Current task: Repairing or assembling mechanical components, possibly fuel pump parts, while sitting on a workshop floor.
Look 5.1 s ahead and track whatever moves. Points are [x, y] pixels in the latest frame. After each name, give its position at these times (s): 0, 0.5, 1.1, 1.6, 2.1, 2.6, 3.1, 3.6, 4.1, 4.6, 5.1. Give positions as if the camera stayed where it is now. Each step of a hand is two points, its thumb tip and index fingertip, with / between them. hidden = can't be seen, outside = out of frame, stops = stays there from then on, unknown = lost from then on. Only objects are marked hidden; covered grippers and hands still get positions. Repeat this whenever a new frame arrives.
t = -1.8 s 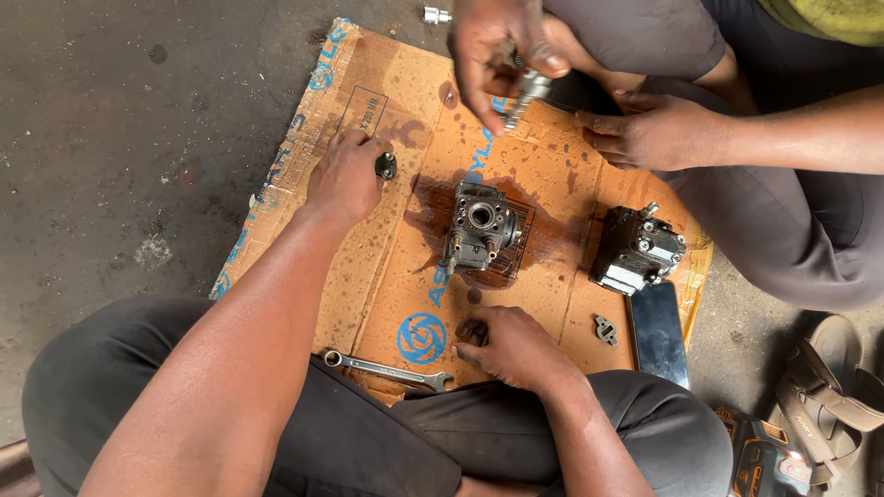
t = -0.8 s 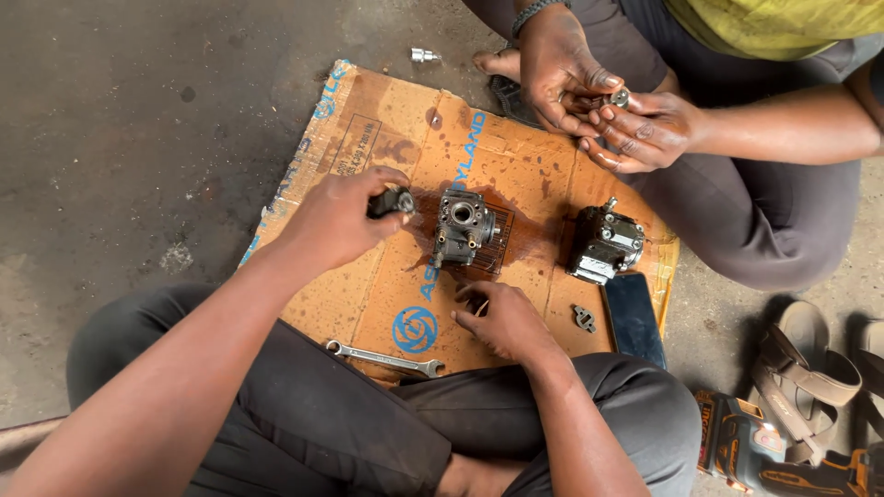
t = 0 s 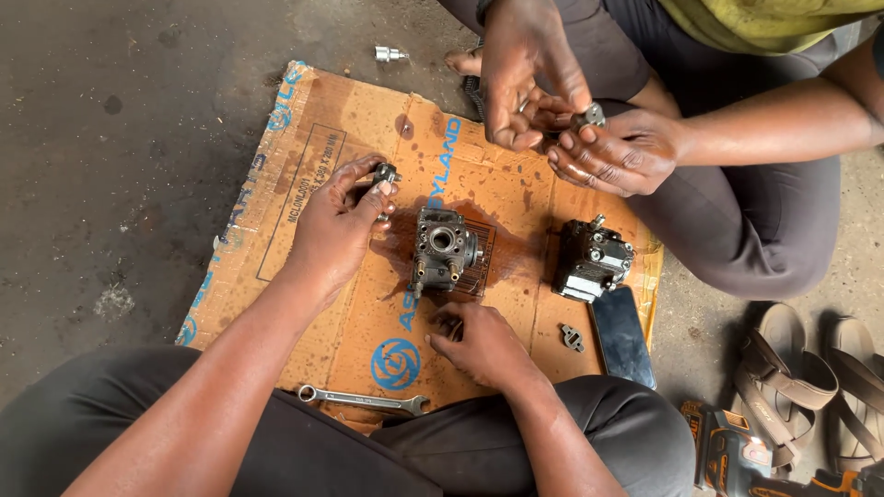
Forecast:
dark metal pump head cover: [374, 181] [374, 183] [386, 186] [429, 215] [397, 192] [391, 187] [388, 185] [387, 186] [407, 200] [438, 221] [436, 219]
left hand: [387, 190]/[386, 166] [385, 192]/[383, 168] [398, 205]/[391, 167] [416, 210]/[445, 200] [400, 216]/[399, 163] [402, 211]/[398, 162] [398, 208]/[393, 158] [399, 209]/[395, 157] [414, 227]/[417, 178] [435, 245]/[449, 196] [438, 240]/[438, 189]

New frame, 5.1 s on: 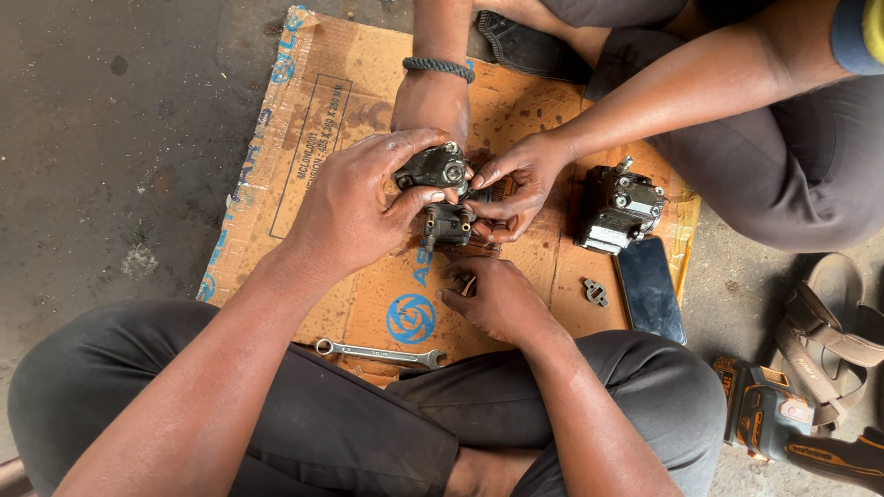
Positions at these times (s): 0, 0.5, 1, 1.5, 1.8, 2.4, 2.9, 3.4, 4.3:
dark metal pump head cover: [435, 168] [432, 167] [452, 172] [443, 178] [445, 137] [453, 112] [452, 183] stops
left hand: [439, 192]/[435, 135] [436, 193]/[435, 134] [448, 198]/[459, 142] [443, 200]/[457, 144] [442, 163]/[455, 114] [439, 131]/[459, 84] [447, 203]/[463, 160] [450, 203]/[463, 160] [447, 207]/[463, 170]

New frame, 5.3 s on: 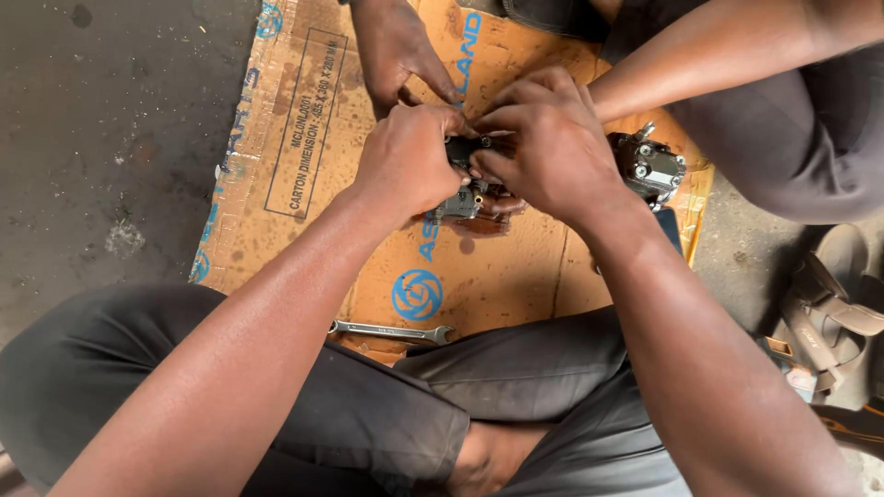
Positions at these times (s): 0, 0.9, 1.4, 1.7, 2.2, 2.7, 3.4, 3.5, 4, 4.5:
dark metal pump head cover: [466, 150] [485, 152] [457, 138] [477, 138] [470, 149] [466, 146] [472, 146] [469, 146] stops
orange and grey cordless impact wrench: [836, 414] [836, 414] [836, 414] outside outside [617, 150] [603, 126] [599, 129] [598, 127] [619, 92]
left hand: [463, 178]/[467, 135] [452, 166]/[458, 148] [443, 152]/[452, 119] [463, 147]/[462, 129] [465, 172]/[456, 135] [459, 168]/[460, 133] [460, 168]/[461, 127] [461, 166]/[463, 126] [461, 167]/[458, 126] [456, 161]/[458, 121]
right hand: [480, 155]/[481, 117] [511, 161]/[505, 135] outside [810, 407]/[844, 403] outside/[875, 241] [548, 168]/[561, 173] [540, 160]/[572, 163] [536, 165]/[575, 169] [530, 161]/[566, 167] [549, 136]/[550, 115]

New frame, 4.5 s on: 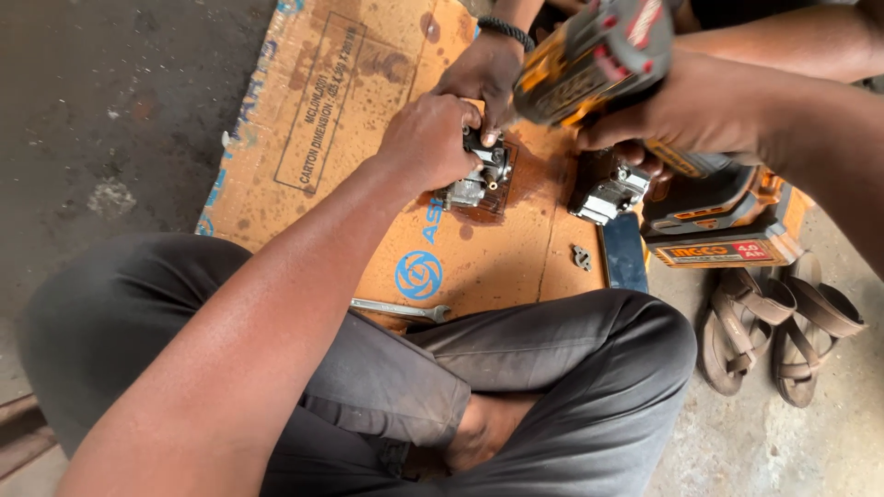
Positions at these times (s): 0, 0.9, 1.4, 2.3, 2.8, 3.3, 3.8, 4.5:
orange and grey cordless impact wrench: [649, 121] [592, 124] [595, 131] [651, 148] [646, 147] [628, 139] [613, 141] [604, 138]
left hand: [472, 163]/[478, 126] [480, 178]/[468, 138] [479, 176]/[466, 132] [479, 179]/[472, 131] [482, 178]/[469, 127] [478, 180]/[473, 130] [484, 175]/[472, 118] [485, 172]/[473, 116]
right hand: [585, 150]/[583, 133] [536, 149]/[548, 139] [538, 144]/[549, 132] [581, 162]/[594, 158] [576, 160]/[595, 166] [570, 171]/[589, 167] [554, 158]/[560, 153] [538, 160]/[560, 167]

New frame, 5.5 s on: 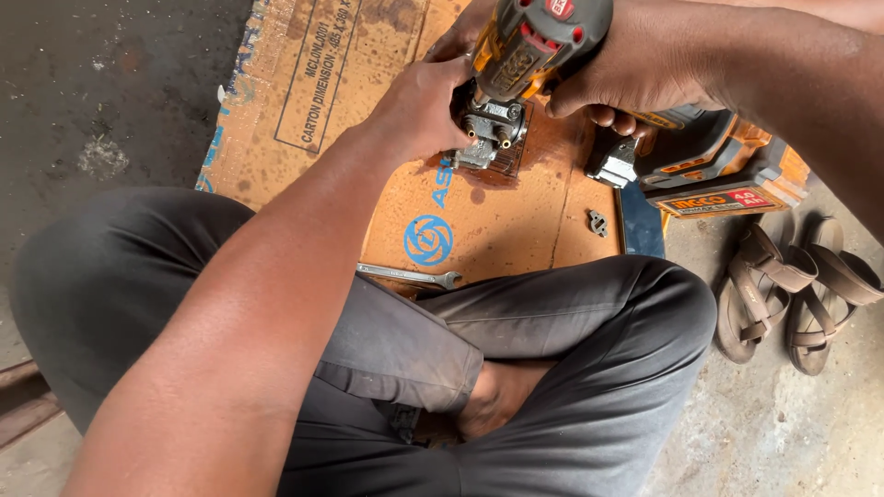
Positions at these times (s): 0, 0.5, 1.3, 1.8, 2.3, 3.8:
orange and grey cordless impact wrench: [615, 86] [615, 87] [617, 94] [608, 90] [602, 84] [656, 100]
left hand: [472, 146]/[491, 67] [472, 146]/[488, 65] [478, 149]/[503, 66] [476, 149]/[485, 85] stops
right hand: [549, 116]/[569, 112] [545, 117]/[559, 108] [549, 126]/[573, 122] [549, 126]/[566, 120] [539, 120]/[553, 117] [591, 128]/[597, 120]

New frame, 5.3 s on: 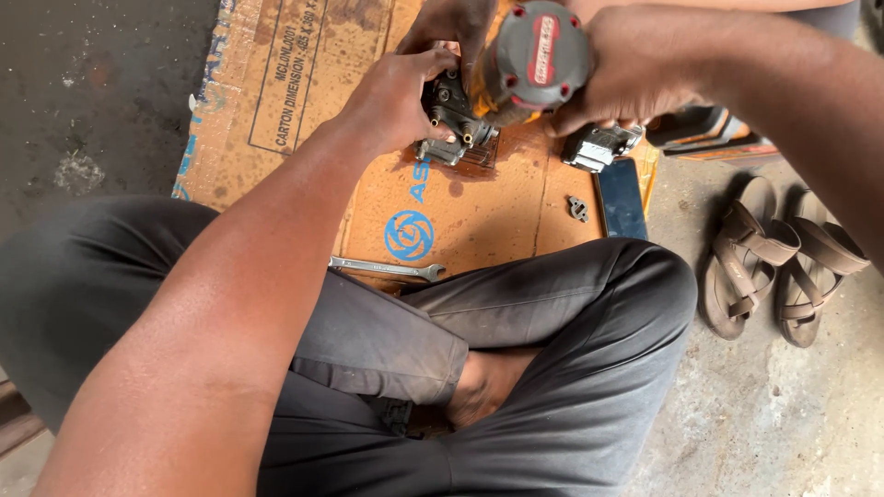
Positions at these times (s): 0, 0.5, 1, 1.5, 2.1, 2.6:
orange and grey cordless impact wrench: [587, 83] [590, 60] [582, 59] [576, 59] [622, 54] [716, 225]
left hand: [448, 141]/[454, 66] [454, 140]/[449, 50] [452, 141]/[444, 47] [451, 141]/[448, 50] [445, 145]/[452, 65] [463, 138]/[462, 52]
right hand: [556, 135]/[573, 107] [536, 79]/[547, 72] [527, 79]/[536, 74] [523, 87]/[533, 69] [554, 75]/[571, 69] [715, 216]/[673, 178]

